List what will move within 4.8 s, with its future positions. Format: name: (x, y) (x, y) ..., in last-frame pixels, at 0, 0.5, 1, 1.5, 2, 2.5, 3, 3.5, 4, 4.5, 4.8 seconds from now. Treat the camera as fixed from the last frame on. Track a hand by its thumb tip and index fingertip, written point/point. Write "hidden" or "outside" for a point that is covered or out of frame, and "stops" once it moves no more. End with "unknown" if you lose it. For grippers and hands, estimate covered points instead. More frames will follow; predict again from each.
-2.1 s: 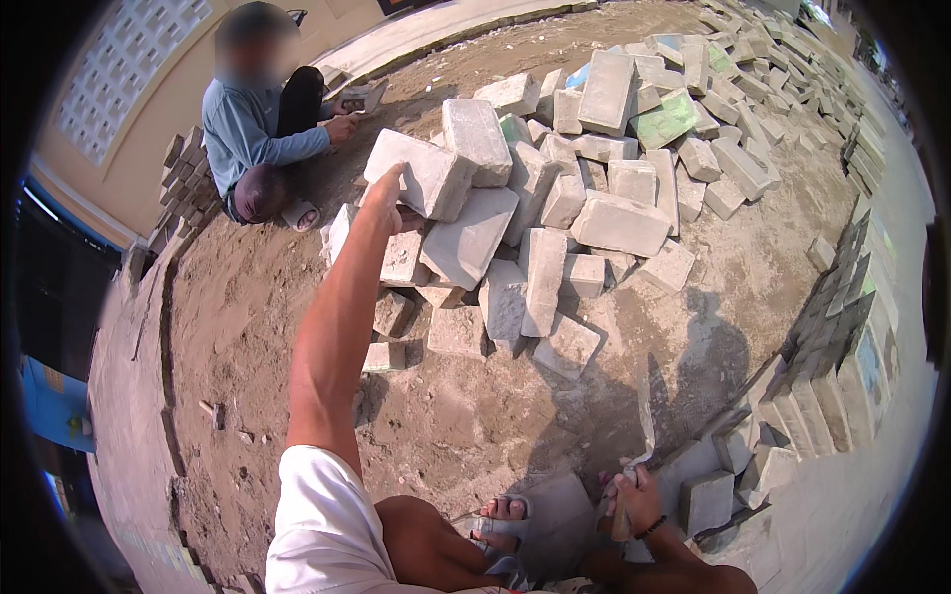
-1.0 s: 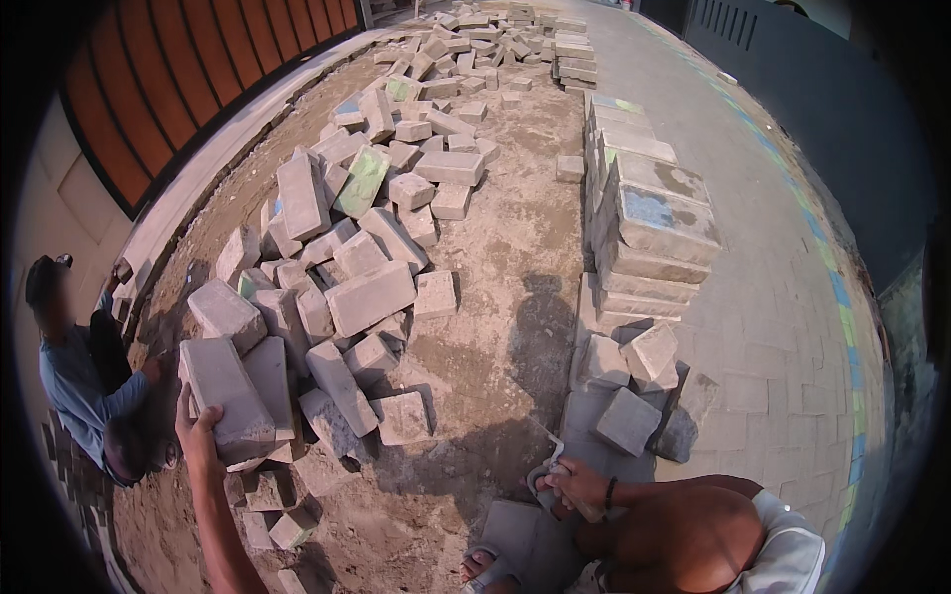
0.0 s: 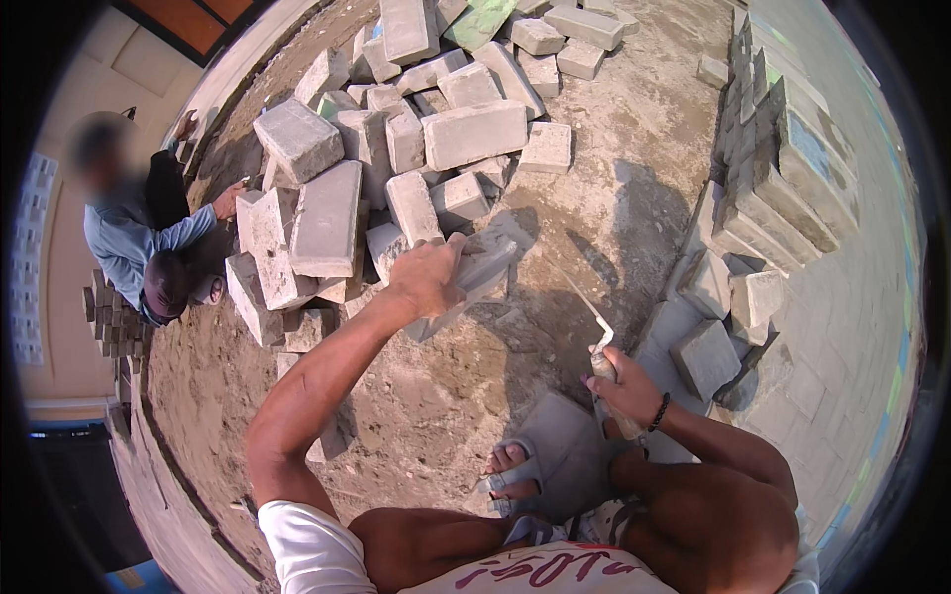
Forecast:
metal trowel with wooden handle: (593, 312) (532, 275) (556, 232) (534, 241) (494, 259) (452, 297) (459, 287) (495, 242) (457, 326) (460, 320) (465, 282)
light grey paving block: (468, 282) (469, 271) (490, 252) (468, 265) (456, 276) (459, 284) (460, 283) (456, 290) (460, 286) stops
left hand: (455, 299)/(453, 251) (463, 288)/(472, 236) (472, 298)/(443, 236) (455, 308)/(413, 256) (444, 325)/(398, 281) (449, 341)/(409, 307) (456, 343)/(413, 318) (455, 346)/(410, 319) (452, 348)/(412, 324) (462, 341)/(422, 308) (469, 331)/(419, 307)
right hand: (590, 381)/(589, 360) (550, 349)/(552, 323) (567, 319)/(566, 308) (554, 321)/(560, 309) (531, 333)/(539, 313) (517, 357)/(520, 333) (518, 346)/(525, 324) (530, 310)/(538, 295) (527, 389)/(530, 367) (528, 374)/(531, 351) (535, 360)/(539, 337)

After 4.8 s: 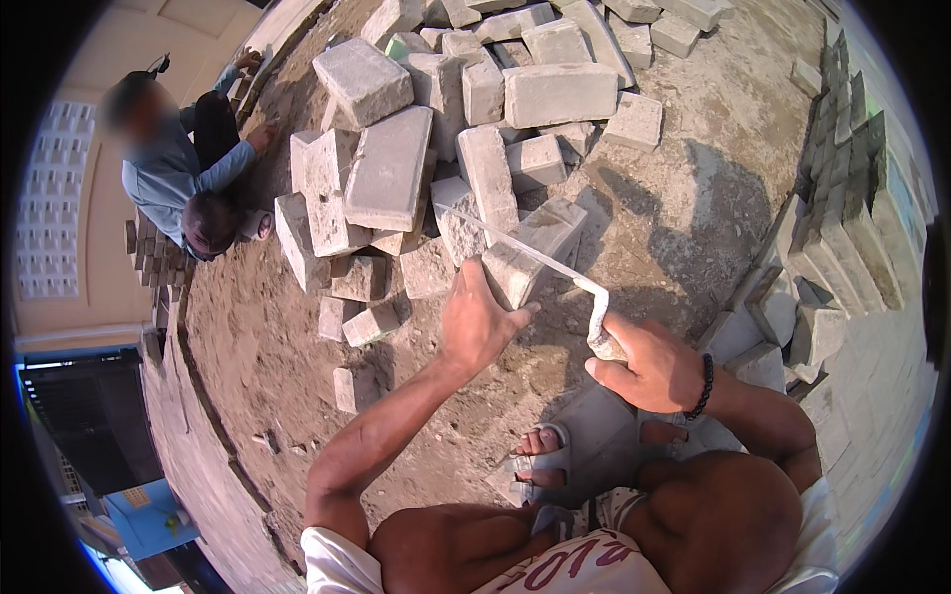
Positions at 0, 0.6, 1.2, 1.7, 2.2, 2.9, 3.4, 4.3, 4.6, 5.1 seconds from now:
metal trowel with wooden handle: (538, 257) (565, 242) (518, 315) (547, 273) (577, 235) (575, 265) (560, 266) (630, 205) (566, 215) (515, 249)
light grey paving block: (533, 251) (534, 252) (527, 265) (509, 287) (513, 297) (516, 296) (518, 293) (532, 237) (523, 245) (521, 249)
left hand: (531, 308)/(482, 273) (529, 308)/(480, 275) (499, 338)/(461, 302) (494, 343)/(459, 307) (486, 353)/(460, 322) (496, 347)/(464, 308) (550, 314)/(533, 256) (512, 279)/(478, 211) (503, 292)/(467, 229) (500, 298)/(461, 244)
right hand: (599, 357)/(606, 331) (608, 336)/(619, 311) (588, 370)/(597, 343) (608, 330)/(617, 312) (589, 332)/(598, 319) (591, 333)/(602, 326) (577, 332)/(585, 323) (624, 299)/(625, 296) (602, 337)/(606, 314) (573, 331)/(586, 312)

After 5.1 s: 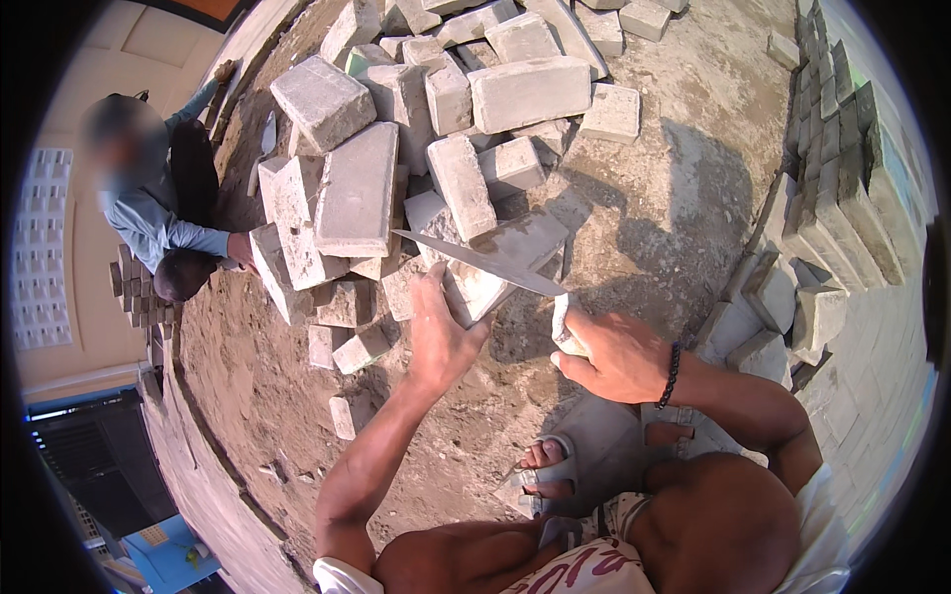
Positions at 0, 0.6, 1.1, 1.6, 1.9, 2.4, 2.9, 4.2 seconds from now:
metal trowel with wooden handle: (495, 267) (542, 233) (539, 246) (526, 251) (549, 221) (567, 234) (548, 253) (573, 292)
light grey paving block: (502, 264) (497, 269) (498, 265) (497, 268) (492, 273) (486, 283) (489, 313) (501, 304)
left hand: (486, 318)/(438, 266) (492, 312)/(433, 266) (502, 306)/(432, 266) (494, 307)/(427, 267) (485, 316)/(424, 279) (469, 336)/(425, 312) (472, 376)/(442, 341) (498, 351)/(468, 292)
right hand: (565, 348)/(576, 325) (576, 308)/(588, 291) (576, 326)/(588, 308) (576, 326)/(587, 308) (582, 311)/(595, 293) (603, 307)/(614, 290) (577, 343)/(585, 324) (591, 360)/(598, 354)

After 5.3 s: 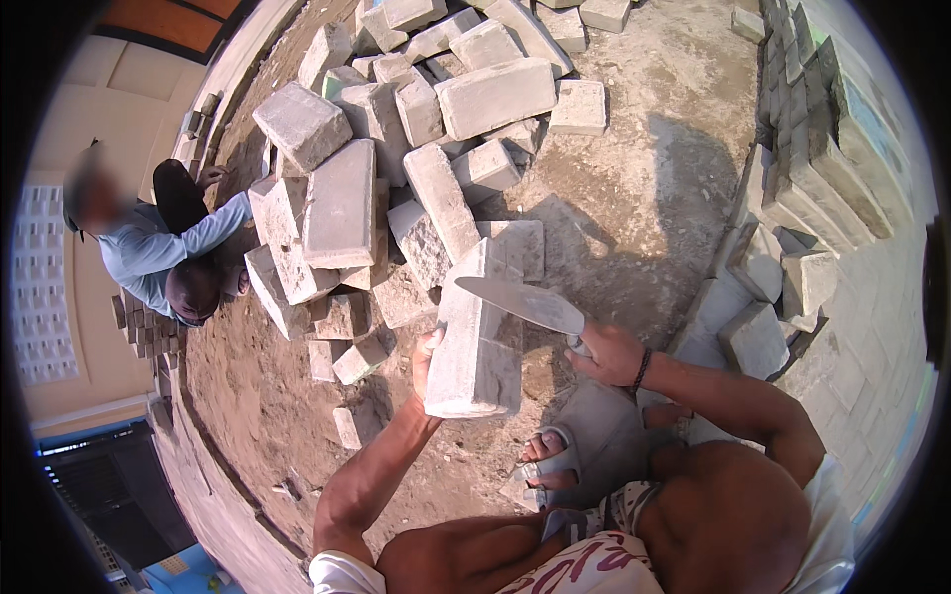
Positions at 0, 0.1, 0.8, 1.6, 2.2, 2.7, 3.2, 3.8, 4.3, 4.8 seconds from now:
metal trowel with wooden handle: (532, 304) (541, 270) (642, 209) (585, 308) (585, 269) (621, 237) (564, 262) (594, 275) (720, 301) (853, 394)
light grey paving block: (478, 334) (481, 330) (567, 307) (515, 304) (523, 306) (523, 307) (524, 306) (531, 309) (584, 309) (644, 325)
left hand: (428, 332)/(464, 317) (440, 330)/(474, 316) (554, 320)/(552, 282) (471, 279)/(517, 266) (483, 279)/(529, 265) (485, 280)/(531, 268) (490, 274)/(539, 261) (496, 279)/(539, 269) (592, 313)/(591, 260) (617, 363)/(653, 274)
right hand: (571, 364)/(578, 343) (576, 333)/(587, 314) (617, 295)/(605, 287) (606, 383)/(605, 349) (610, 353)/(615, 332) (631, 319)/(640, 311) (597, 360)/(606, 342) (618, 357)/(633, 344) (695, 392)/(698, 385) (808, 403)/(810, 394)

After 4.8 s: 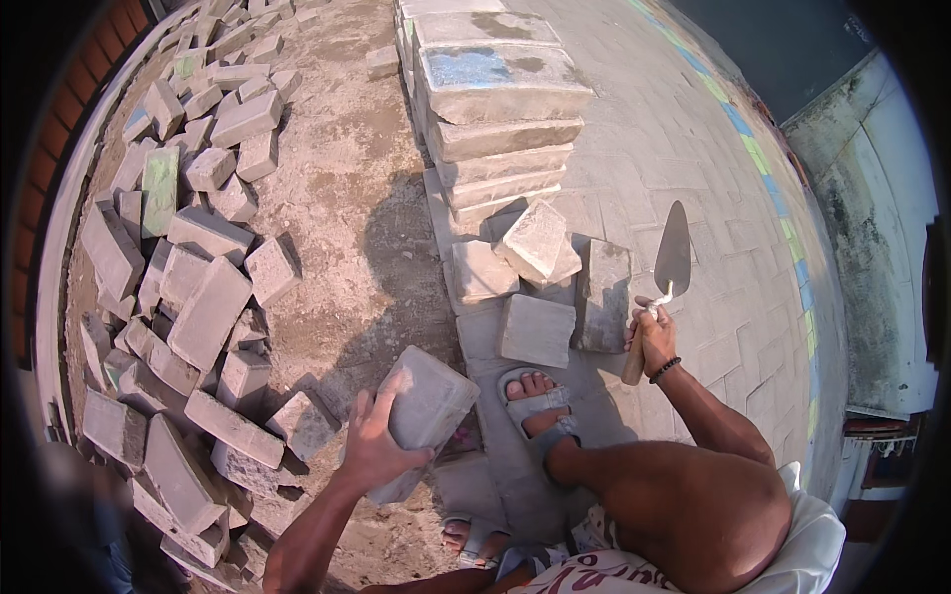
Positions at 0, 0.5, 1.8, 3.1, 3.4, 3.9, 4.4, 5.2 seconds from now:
metal trowel with wooden handle: (673, 260) (671, 273) (669, 226) (393, 388) (381, 392) (374, 378) (315, 413) (320, 409)
light grey paving block: (421, 416) (476, 360) (504, 48) stops
dark stained paving block: (603, 294) (603, 294) (603, 294) (604, 291) (636, 275) outside outside (381, 11)
left hand: (426, 457)/(394, 375) (478, 412)/(491, 329) (492, 324)/(536, 273) (443, 387)/(454, 393) (437, 390)/(448, 396) (427, 375)/(440, 380) (364, 396)/(375, 399) (379, 401)/(388, 402)
right hand: (637, 312)/(635, 302) (638, 322)/(635, 314) (627, 287)/(626, 277) (585, 302)/(632, 259) (643, 265)/(659, 244) outside outside outside

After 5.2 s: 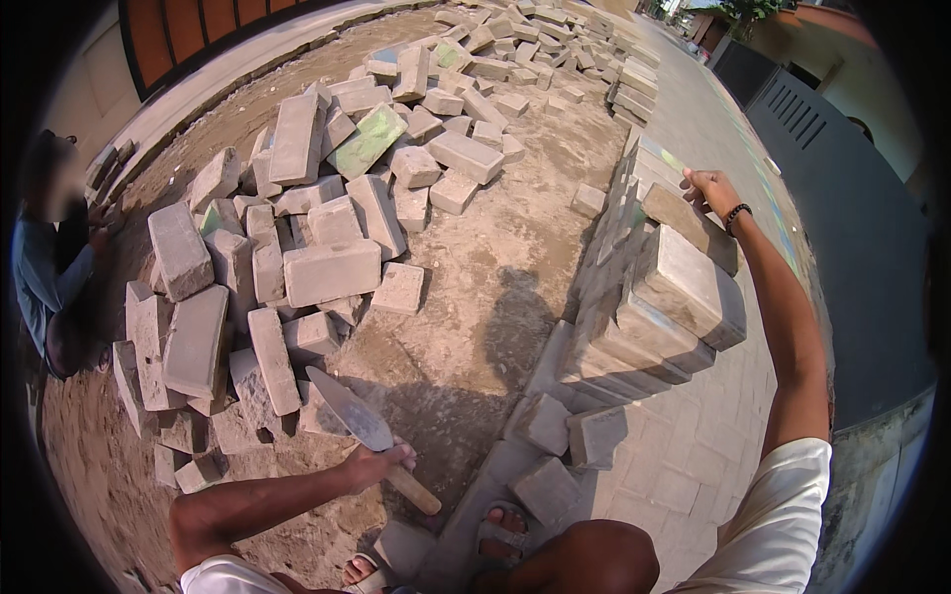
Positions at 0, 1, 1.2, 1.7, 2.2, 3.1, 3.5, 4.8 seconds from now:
metal trowel with wooden handle: (358, 416) (356, 416) (347, 394) (462, 404) (436, 438) (410, 392) (377, 384) (317, 393)
grey paving block with rough edge: (273, 361) (273, 361) (273, 361) (273, 361) (273, 361) (299, 375) (298, 402) (301, 404)
left hand: (406, 449)/(410, 455) (407, 444)/(418, 450) (400, 397)/(421, 405) (322, 344)/(302, 312) (282, 319)/(267, 307) (296, 420)/(270, 355) (287, 444)/(256, 398) (291, 446)/(260, 404)
right hand: (682, 175)/(681, 187) (610, 185)/(610, 171) (475, 466)/(472, 423) (486, 490)/(485, 475) (471, 511)/(472, 496) (428, 466)/(435, 457) (395, 466)/(405, 446) (361, 463)/(368, 437)

